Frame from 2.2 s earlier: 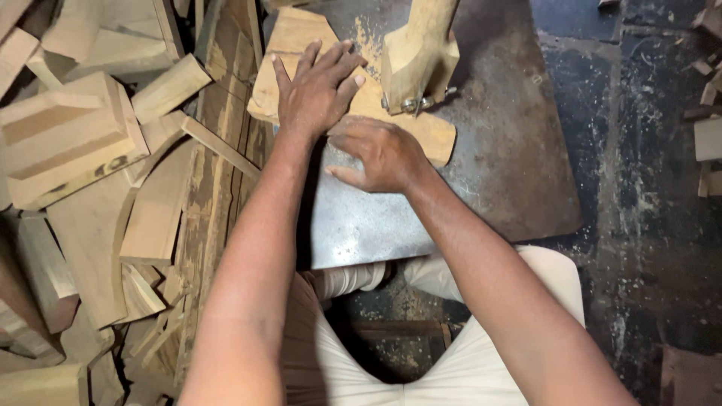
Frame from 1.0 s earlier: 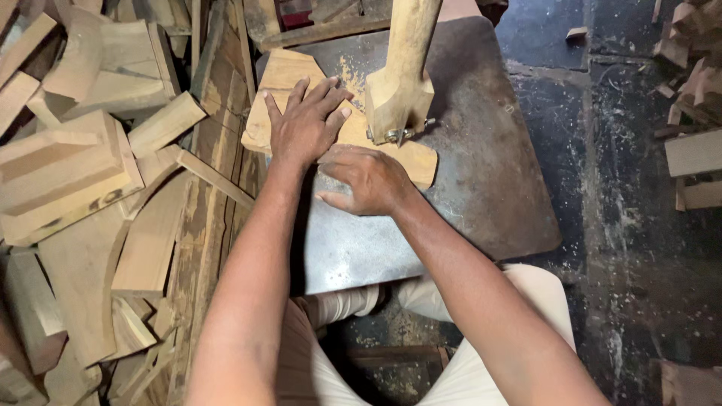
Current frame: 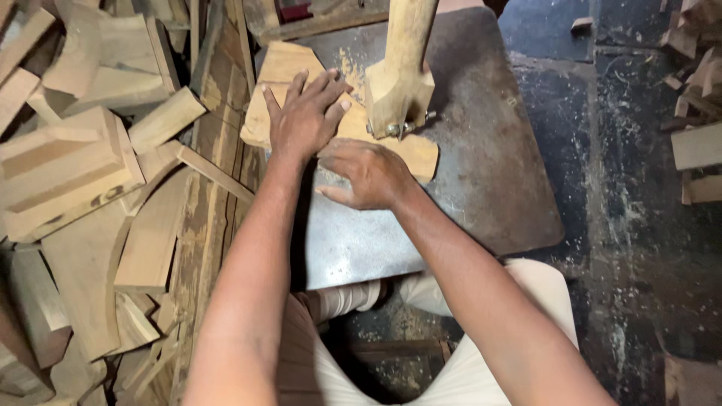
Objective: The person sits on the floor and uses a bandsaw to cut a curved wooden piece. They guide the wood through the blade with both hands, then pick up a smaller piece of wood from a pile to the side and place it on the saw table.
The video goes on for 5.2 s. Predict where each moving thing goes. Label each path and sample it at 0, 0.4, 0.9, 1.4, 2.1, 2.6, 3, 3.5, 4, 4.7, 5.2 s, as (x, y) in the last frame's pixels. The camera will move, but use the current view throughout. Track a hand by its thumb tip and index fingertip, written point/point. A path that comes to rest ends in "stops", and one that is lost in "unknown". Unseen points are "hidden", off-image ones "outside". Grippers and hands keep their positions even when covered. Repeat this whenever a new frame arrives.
right hand: (326, 190)/(324, 163) (352, 205)/(341, 190) (461, 97)/(445, 101) (457, 87)/(441, 92) (439, 98)/(425, 110) (445, 93)/(434, 95) (445, 89)/(429, 94) (441, 89)/(427, 100) (441, 87)/(425, 94) stops

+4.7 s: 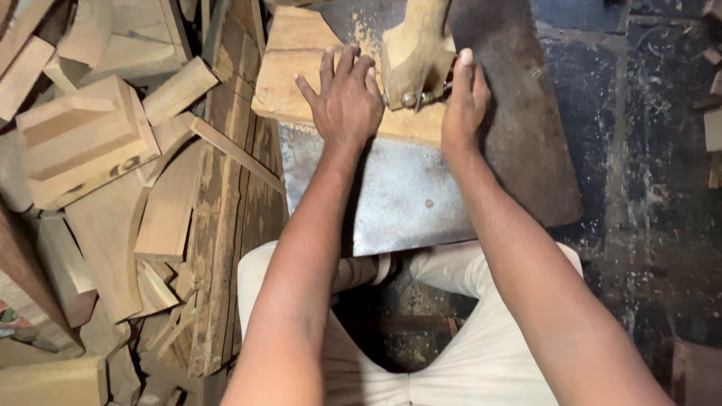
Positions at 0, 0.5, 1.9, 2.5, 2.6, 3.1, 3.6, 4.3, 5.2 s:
right hand: (467, 60)/(449, 70) (466, 58)/(448, 67) (461, 55)/(445, 61) (463, 49)/(443, 59) (464, 52)/(443, 56) (465, 49)/(444, 51) (462, 46)/(442, 45) (463, 52)/(444, 52) (466, 43)/(444, 54)

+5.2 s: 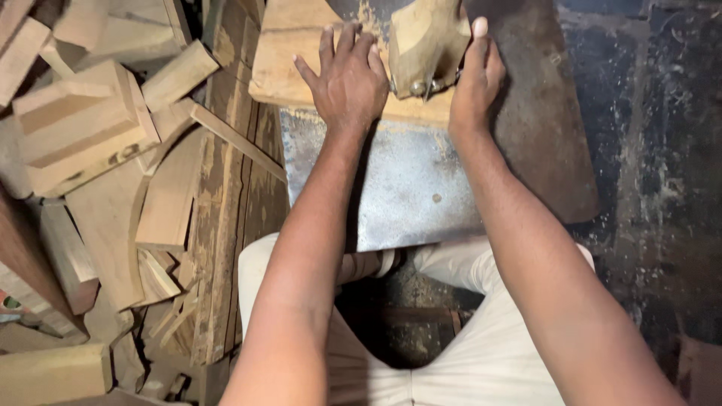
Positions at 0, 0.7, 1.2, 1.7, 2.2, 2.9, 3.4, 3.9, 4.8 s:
right hand: (484, 28)/(460, 40) (482, 38)/(463, 45) (480, 43)/(464, 48) (476, 47)/(464, 51) (479, 51)/(465, 56) (479, 52)/(460, 59) (480, 43)/(462, 58) (482, 42)/(463, 54) (490, 33)/(468, 38)

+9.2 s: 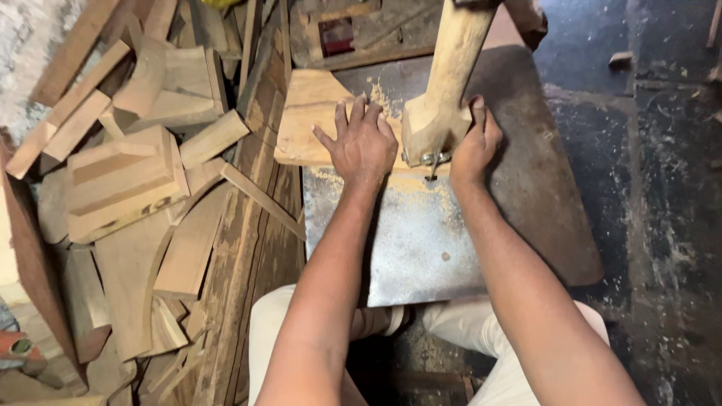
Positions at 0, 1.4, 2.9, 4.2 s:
large shaped wooden board: (344, 130) (319, 187) (316, 185) (316, 183)
small wooden offcut block: hidden (495, 181) (450, 173) (454, 159)
left hand: (380, 117)/(376, 105) (353, 176)/(348, 158) stops
right hand: (478, 101)/(461, 106) (491, 211)/(513, 163) (444, 195)/(463, 162) (444, 177)/(468, 147)

